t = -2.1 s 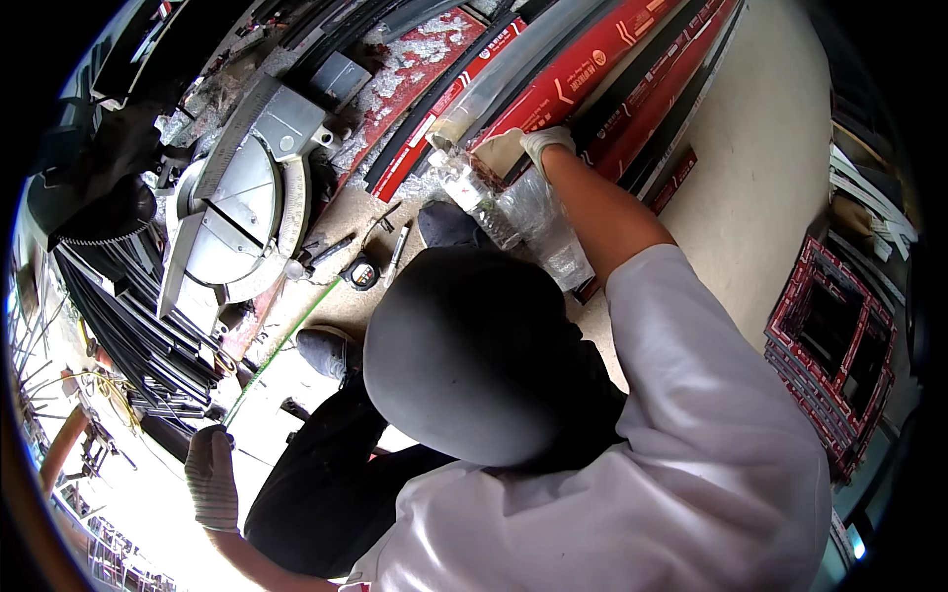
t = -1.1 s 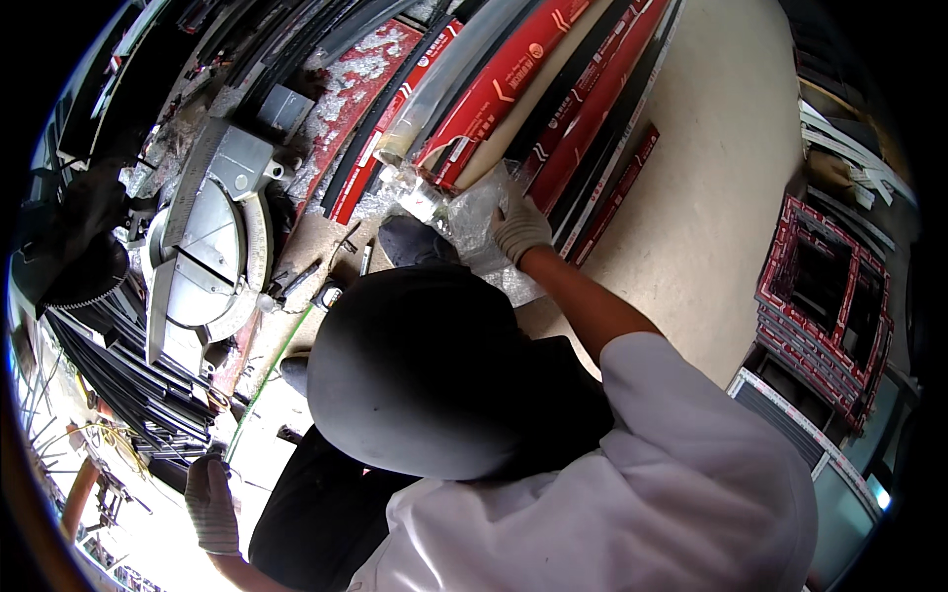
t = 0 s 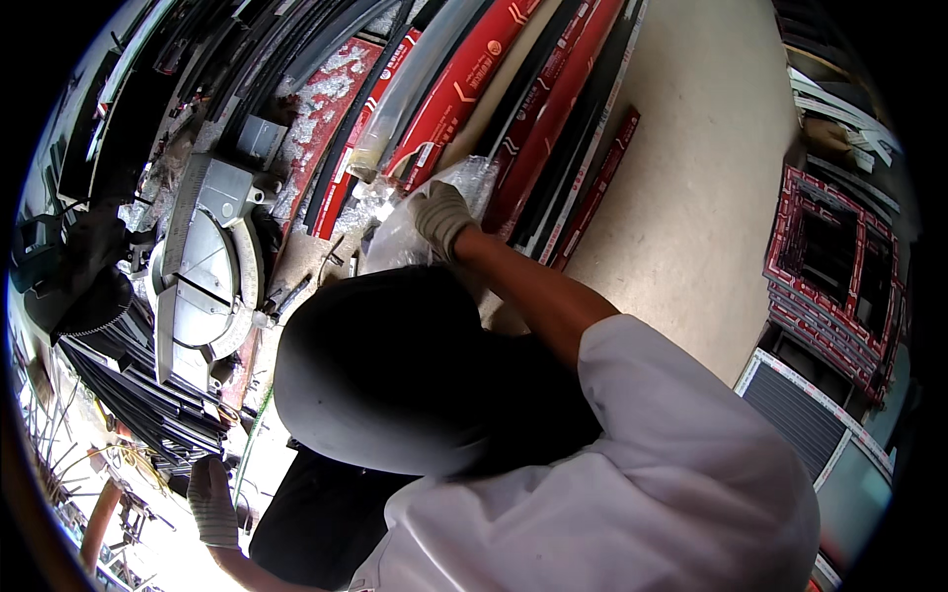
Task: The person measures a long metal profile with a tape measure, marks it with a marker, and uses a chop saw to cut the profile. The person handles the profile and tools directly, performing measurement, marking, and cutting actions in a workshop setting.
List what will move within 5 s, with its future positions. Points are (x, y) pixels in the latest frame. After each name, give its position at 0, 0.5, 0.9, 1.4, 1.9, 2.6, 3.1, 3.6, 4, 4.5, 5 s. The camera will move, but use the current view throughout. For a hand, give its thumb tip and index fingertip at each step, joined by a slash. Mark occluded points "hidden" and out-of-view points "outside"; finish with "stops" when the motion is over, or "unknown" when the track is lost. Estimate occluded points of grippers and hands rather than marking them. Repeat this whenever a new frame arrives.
clear plastic wrap: (422, 222) hidden hidden hidden hidden (383, 143) (371, 180) (378, 179) stops
left hand: (213, 457)/(214, 451) (228, 449)/(226, 440) (217, 465)/(221, 460) (228, 478)/(228, 468) (229, 480)/(229, 469) (239, 482)/(237, 472) (296, 407)/(292, 391) (298, 413)/(293, 390) (276, 418)/(274, 400) (227, 466)/(227, 461) (207, 475)/(218, 476)
right hand: (424, 200)/(432, 198) (463, 224)/(457, 187) (406, 190)/(405, 164) (357, 188)/(367, 172) (352, 177)/(367, 170) (455, 142)/(467, 143) (443, 154)/(455, 147) (515, 231)/(522, 198) (494, 192)/(498, 167) (511, 191)/(514, 163) (516, 180)/(520, 145)

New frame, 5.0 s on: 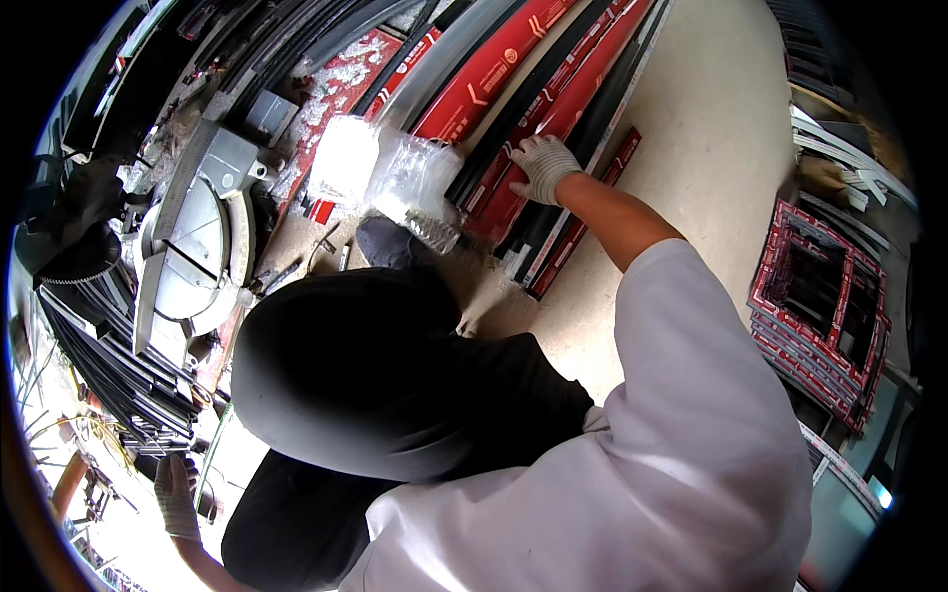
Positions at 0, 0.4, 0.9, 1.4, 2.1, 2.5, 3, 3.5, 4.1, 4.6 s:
wide red metal profile: (558, 118) (558, 118) (558, 118) (536, 149) (551, 141) (562, 140) (600, 133) (566, 122) (585, 70) (585, 70)
right hand: (516, 188)/(522, 155) (479, 226)/(507, 170) (492, 229)/(500, 178) (494, 228)/(487, 203) (511, 220)/(510, 213) (510, 223)/(510, 198) (521, 235)/(547, 213) (508, 189)/(529, 195) (498, 193)/(477, 164) (496, 206)/(468, 169)

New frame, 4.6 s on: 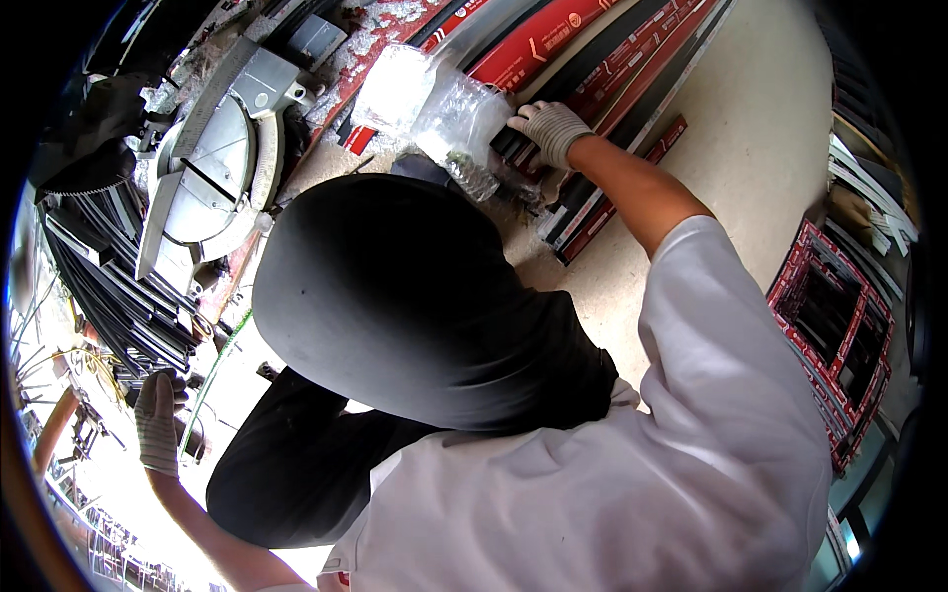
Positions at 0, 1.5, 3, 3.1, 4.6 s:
long black metal profile with red film: (600, 71) (625, 42) outside outside outside
left hand: (162, 377)/(172, 375) (168, 363)/(176, 361) (315, 131)/(335, 137) (315, 133)/(334, 141) (295, 150)/(335, 99)
right hand: (537, 163)/(513, 122) (559, 152)/(531, 121) (429, 40)/(455, 9) (464, 17)/outside outside

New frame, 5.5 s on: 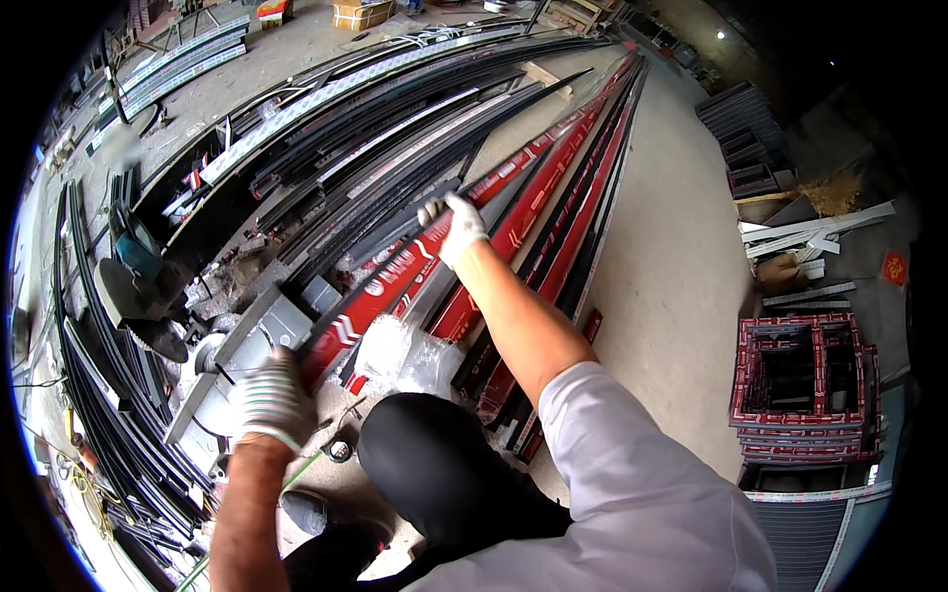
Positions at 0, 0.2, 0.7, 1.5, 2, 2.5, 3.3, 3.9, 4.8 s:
long black metal profile with red film: (471, 203) (412, 182) (430, 236) (372, 252) (339, 250) (341, 243) (349, 236) (322, 264) (316, 265)
left hand: (295, 381)/(285, 366) (230, 375)/(216, 366) (292, 442)/(280, 426) (261, 417)/(255, 412) (237, 421)/(231, 413) (236, 415)/(230, 408) (233, 415)/(228, 408) (231, 407)/(227, 402) (237, 385)/(233, 371)
right hand: (450, 192)/(438, 200) (381, 177)/(376, 186) (388, 248)/(391, 256) (355, 250)/(348, 265) (338, 289)/(348, 273) (325, 289)/(319, 282) (326, 287)/(314, 279) (329, 284)/(313, 275) (322, 285)/(305, 277)

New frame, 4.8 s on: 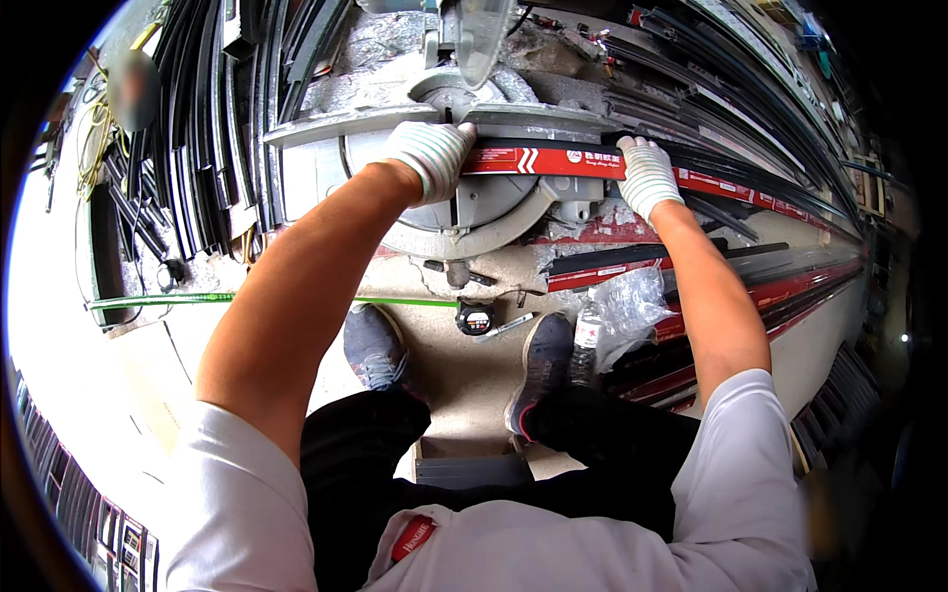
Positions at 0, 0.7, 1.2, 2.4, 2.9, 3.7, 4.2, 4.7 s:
long black metal profile with red film: (674, 175) (673, 168) (678, 168) (710, 192) (696, 184) (683, 169) stops
left hand: (454, 157)/(460, 135) (426, 185)/(400, 170) (441, 168)/(424, 154) (421, 167)/(421, 152) (433, 178)/(420, 139) (450, 164)/(431, 154) stops

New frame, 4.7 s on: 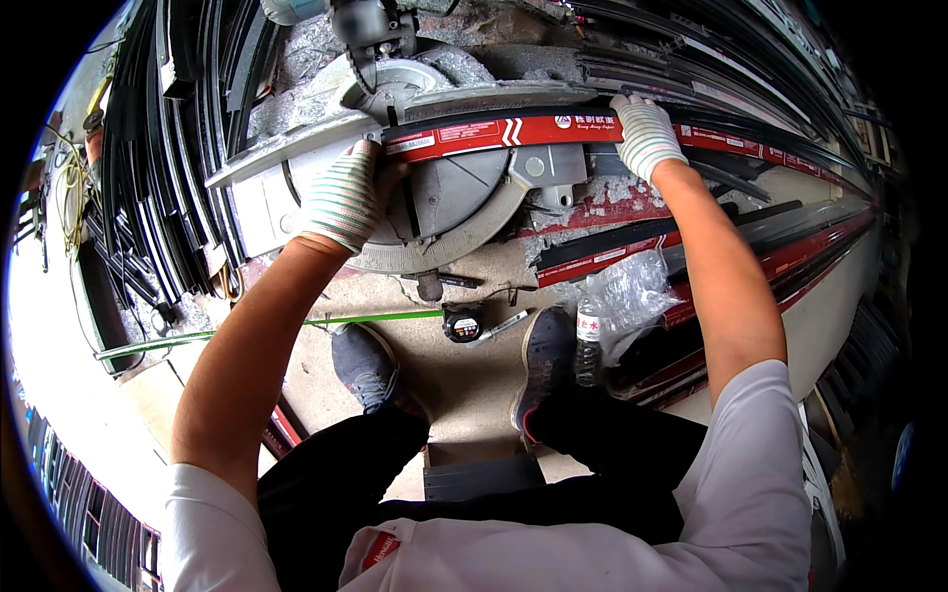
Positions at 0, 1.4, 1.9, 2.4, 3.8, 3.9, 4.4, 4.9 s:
long black metal profile with red film: (681, 135) (659, 134) (660, 133) (656, 132) (658, 133) (658, 134) (662, 134) (668, 134)
left hand: (401, 168)/(379, 162) (350, 168)/(332, 143) (252, 166)/(234, 152) (250, 163)/(233, 151) (248, 166)/(233, 156) stops
right hand: (627, 135)/(618, 103) (561, 140)/(584, 69) (564, 140)/(588, 72) (565, 138)/(585, 71) (565, 137)/(585, 71) (565, 137)/(585, 71) (563, 138)/(583, 72) (562, 143)/(580, 77)

